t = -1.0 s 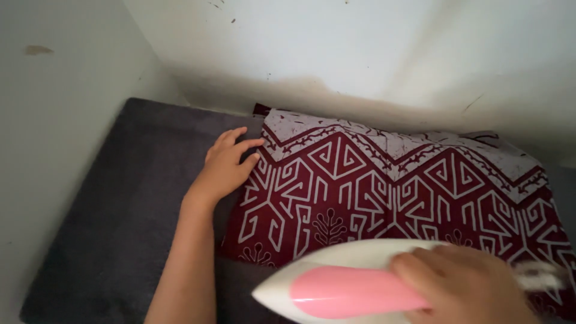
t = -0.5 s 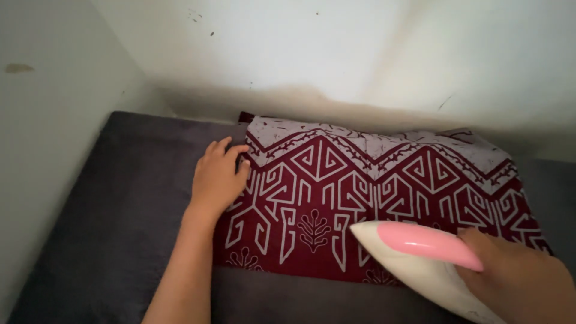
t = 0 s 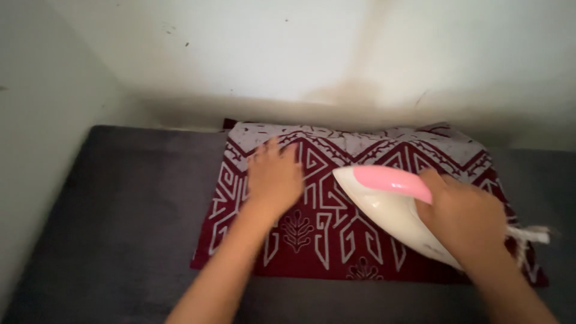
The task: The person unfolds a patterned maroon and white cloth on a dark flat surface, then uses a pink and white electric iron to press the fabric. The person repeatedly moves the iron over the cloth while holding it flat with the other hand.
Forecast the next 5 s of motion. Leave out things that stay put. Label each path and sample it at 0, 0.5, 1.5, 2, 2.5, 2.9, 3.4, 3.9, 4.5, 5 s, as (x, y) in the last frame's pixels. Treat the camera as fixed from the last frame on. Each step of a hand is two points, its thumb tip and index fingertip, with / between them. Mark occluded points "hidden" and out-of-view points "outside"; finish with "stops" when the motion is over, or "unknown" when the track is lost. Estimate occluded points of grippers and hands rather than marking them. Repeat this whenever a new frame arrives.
pink and white electric iron: (405, 212) (420, 161) (454, 212) (458, 248) (500, 188) (473, 208) (473, 181) (426, 195) (394, 187) (388, 185)
left hand: (303, 164)/(295, 141) (361, 159)/(345, 136) (355, 173)/(350, 153) (352, 171)/(348, 152) (353, 173)/(348, 153) (353, 173)/(348, 153) (353, 172)/(348, 153) (352, 171)/(337, 143) (317, 148)/(302, 124) (315, 141)/(305, 121)
right hand: (429, 194)/(432, 193) (440, 145)/(444, 135) (474, 199)/(484, 194) (489, 244)/(490, 235) (532, 175)/(536, 170) (498, 199)/(508, 192) (500, 168)/(504, 163) (451, 185)/(456, 176) (403, 172)/(414, 168) (395, 173)/(403, 166)

